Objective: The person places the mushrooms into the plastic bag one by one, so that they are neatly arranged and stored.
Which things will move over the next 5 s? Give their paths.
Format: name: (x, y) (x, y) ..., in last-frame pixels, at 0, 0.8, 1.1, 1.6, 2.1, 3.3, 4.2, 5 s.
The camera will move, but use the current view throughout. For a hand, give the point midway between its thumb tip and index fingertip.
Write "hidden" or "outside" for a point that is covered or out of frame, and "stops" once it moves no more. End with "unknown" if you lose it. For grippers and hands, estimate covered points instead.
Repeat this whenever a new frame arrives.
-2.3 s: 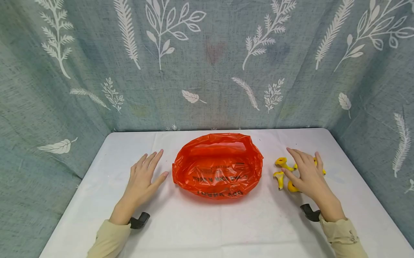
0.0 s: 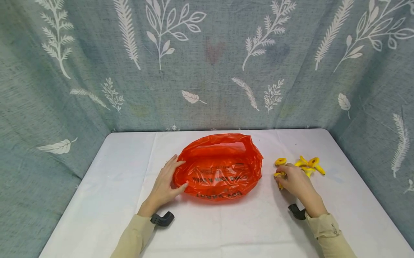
yellow mushroom: (279, 178) (278, 178) (279, 175) (278, 168) (275, 161) (250, 152) (227, 152) (212, 157)
right hand: (268, 176) (267, 175) (266, 172) (269, 165) (266, 158) (242, 149) (219, 149) (204, 153)

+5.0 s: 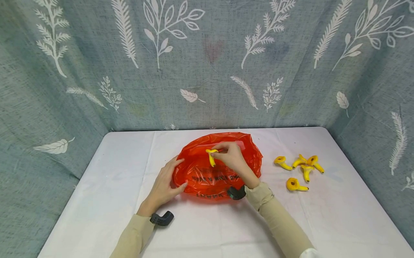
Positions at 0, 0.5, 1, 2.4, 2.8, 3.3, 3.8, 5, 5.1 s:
yellow mushroom: (212, 156) (207, 155) (203, 154) stops

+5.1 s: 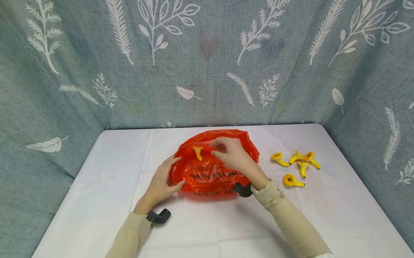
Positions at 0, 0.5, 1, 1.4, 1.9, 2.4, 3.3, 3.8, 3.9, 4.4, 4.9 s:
yellow mushroom: (279, 159) (279, 159) (279, 159) (279, 159) (279, 159) (278, 159) (277, 158) (276, 154) (275, 152) (271, 146) (266, 142)
right hand: (203, 150) (224, 142) (249, 136) (263, 137) (265, 148) (267, 158) (266, 157) (265, 152) (265, 151) (261, 144) (258, 139)

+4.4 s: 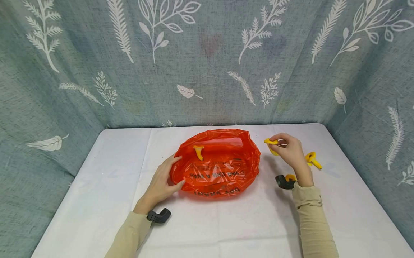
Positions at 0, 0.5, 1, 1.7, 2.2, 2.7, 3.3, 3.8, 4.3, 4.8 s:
yellow mushroom: (272, 145) (267, 141) (260, 140) (242, 145) (230, 147) (218, 152) (212, 150) stops
right hand: (262, 143) (259, 138) (252, 137) (234, 142) (221, 144) (209, 148) (204, 146) stops

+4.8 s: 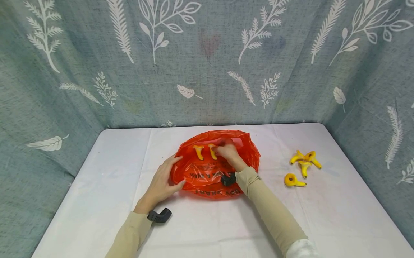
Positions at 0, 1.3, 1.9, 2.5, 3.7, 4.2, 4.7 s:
right hand: (206, 146) (206, 147) (208, 148) (207, 146) (219, 152) (235, 157) (256, 161)

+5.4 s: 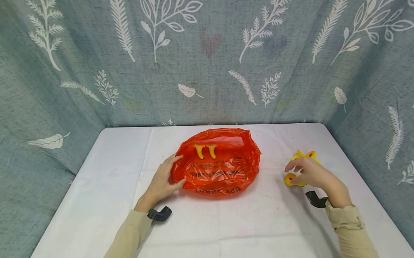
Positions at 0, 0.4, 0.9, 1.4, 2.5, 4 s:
yellow mushroom: (294, 181) (293, 180) (292, 180) (290, 178) (269, 173) (234, 153)
right hand: (279, 177) (283, 183) (282, 182) (278, 179) (258, 171) (225, 150)

